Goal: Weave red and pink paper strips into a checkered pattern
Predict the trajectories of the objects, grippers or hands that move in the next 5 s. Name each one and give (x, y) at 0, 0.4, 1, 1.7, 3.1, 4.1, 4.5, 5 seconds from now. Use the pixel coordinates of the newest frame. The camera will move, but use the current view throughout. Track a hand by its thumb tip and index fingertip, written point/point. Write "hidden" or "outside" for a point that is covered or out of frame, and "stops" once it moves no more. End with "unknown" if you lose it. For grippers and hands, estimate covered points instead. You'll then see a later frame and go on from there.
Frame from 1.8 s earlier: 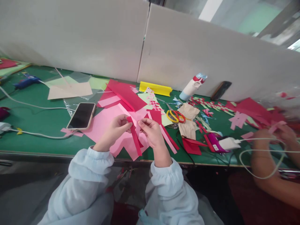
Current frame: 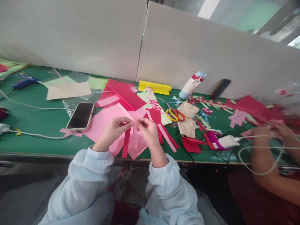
folded red paper strip: (127, 141) (124, 140) (121, 142) (120, 149) (126, 123) (127, 114) stops
folded pink paper strip: (135, 135) (134, 134) (134, 135) (138, 133) (142, 139) (144, 130) stops
left hand: (134, 123)/(133, 126) (133, 125)/(132, 127) (132, 125)/(131, 128) (134, 136)/(134, 134) (121, 117)/(119, 118) (111, 109)/(110, 108) stops
right hand: (135, 120)/(136, 122) (134, 121)/(135, 123) (135, 121)/(136, 122) (139, 119)/(140, 120) (137, 126)/(138, 128) (148, 121)/(149, 120) stops

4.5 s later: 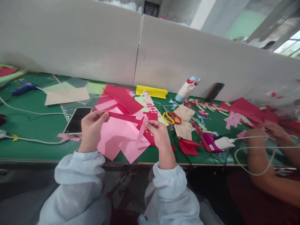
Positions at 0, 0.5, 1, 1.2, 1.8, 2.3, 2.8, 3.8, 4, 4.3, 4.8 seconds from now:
left hand: (109, 113)/(107, 112) (109, 113)/(107, 113) (108, 113)/(107, 113) (110, 113)/(108, 113) (112, 115)/(110, 115) (108, 112)/(107, 112) (110, 112)/(108, 113) (113, 113)/(109, 114) (113, 113)/(109, 113) (114, 115)/(111, 110) (114, 116)/(116, 113)
right hand: (145, 123)/(146, 122) (143, 123)/(145, 122) (142, 123)/(143, 122) (142, 123)/(143, 122) (143, 122)/(144, 121) (143, 123)/(144, 122) (141, 122)/(142, 122) (143, 119)/(144, 121) (140, 121)/(141, 122) (139, 122)/(139, 122) (140, 123)/(141, 122)

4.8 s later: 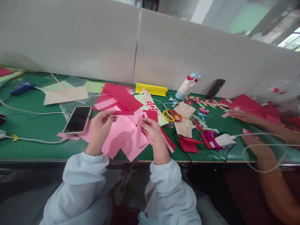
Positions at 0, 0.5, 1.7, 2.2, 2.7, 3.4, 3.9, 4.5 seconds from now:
folded red paper strip: (121, 113) (125, 115) (124, 114) (126, 115) (128, 117) (124, 114) (125, 116) (133, 125)
folded pink paper strip: (139, 131) (149, 130) (141, 128) (139, 130) (144, 128) (142, 129) (144, 129) (151, 128)
left hand: (113, 114)/(115, 111) (115, 114)/(113, 109) (117, 115)/(116, 109) (121, 116)/(118, 110) (121, 117)/(118, 109) (118, 114)/(110, 110) (121, 116)/(114, 112) (133, 132)/(132, 128)
right hand: (139, 122)/(140, 121) (147, 119)/(149, 118) (142, 121)/(144, 120) (143, 119)/(144, 116) (143, 120)/(145, 116) (141, 119)/(144, 120) (142, 118)/(144, 119) (145, 118)/(148, 118)

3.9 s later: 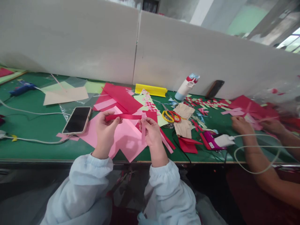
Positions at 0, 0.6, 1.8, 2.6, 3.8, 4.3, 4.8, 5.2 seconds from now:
folded red paper strip: (125, 116) (132, 126) (133, 128) (130, 128) (139, 125) (137, 121) (145, 123) (148, 124)
folded pink paper strip: (143, 129) (150, 129) (147, 134) (139, 139) (134, 145) (132, 136) (131, 143) (129, 140)
left hand: (120, 117)/(113, 113) (132, 132)/(132, 128) (134, 131)/(133, 136) (134, 132)/(132, 136) (130, 129)/(127, 136) (129, 125)/(129, 128) (129, 128)/(129, 118) (131, 127)/(127, 116)
right hand: (141, 118)/(143, 120) (145, 119)/(147, 119) (139, 126)/(140, 121) (136, 124)/(138, 133) (153, 115)/(149, 116) (141, 120)/(143, 122) (132, 123)/(130, 122) (135, 121)/(135, 124)

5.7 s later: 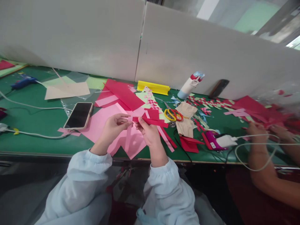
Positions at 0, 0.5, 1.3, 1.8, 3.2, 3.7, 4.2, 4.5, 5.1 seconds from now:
folded red paper strip: (150, 122) (153, 123) (153, 120) (153, 121) (134, 113) (137, 116) (135, 116) (133, 116) (130, 115)
folded pink paper strip: (129, 135) (127, 136) (132, 135) (133, 134) (127, 133) (128, 134) (124, 134) (122, 133) (117, 133)
folded pink paper strip: (166, 139) (166, 139) (166, 139) (166, 139) hidden (158, 127) (158, 127) (158, 127) (153, 125)
left hand: (134, 122)/(130, 117) (134, 120)/(131, 123) (136, 122)/(134, 126) (136, 122)/(135, 125) (124, 114)/(122, 118) (126, 116)/(124, 120) (124, 116)/(122, 120) (122, 116)/(120, 119) (118, 115)/(116, 119)
right hand: (139, 117)/(137, 120) (136, 119)/(135, 117) (136, 118)/(137, 122) (136, 118)/(137, 122) (155, 122)/(153, 123) (158, 128)/(159, 126) (157, 130)/(160, 125) (158, 129)/(160, 128) (154, 125)/(155, 128)

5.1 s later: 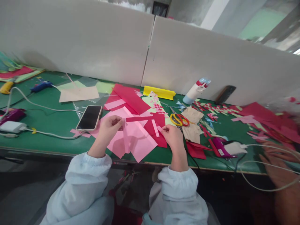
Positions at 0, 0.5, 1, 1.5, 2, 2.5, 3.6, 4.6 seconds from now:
folded red paper strip: (139, 119) (139, 119) (137, 119) (141, 152) (156, 161) (155, 142) (141, 128) (143, 127)
folded pink paper strip: (126, 136) (125, 136) (120, 130) (131, 144) (131, 151) (135, 145) (124, 137) (123, 132)
folded pink paper strip: (160, 129) (162, 129) (165, 133) (164, 129) (153, 130) (160, 119) (165, 134) (165, 140)
left hand: (127, 118)/(125, 122) (126, 119)/(124, 122) (122, 118)/(120, 120) (130, 130)/(129, 132) (144, 141)/(143, 142) (139, 132)/(138, 132) (126, 121)/(124, 122) (127, 119)/(125, 122)
right hand: (160, 129)/(161, 132) (161, 123)/(161, 125) (163, 120)/(164, 121) (170, 115)/(170, 117) (160, 120)/(160, 115) (154, 124)/(154, 116) (168, 121)/(170, 117) (164, 127)/(165, 123)

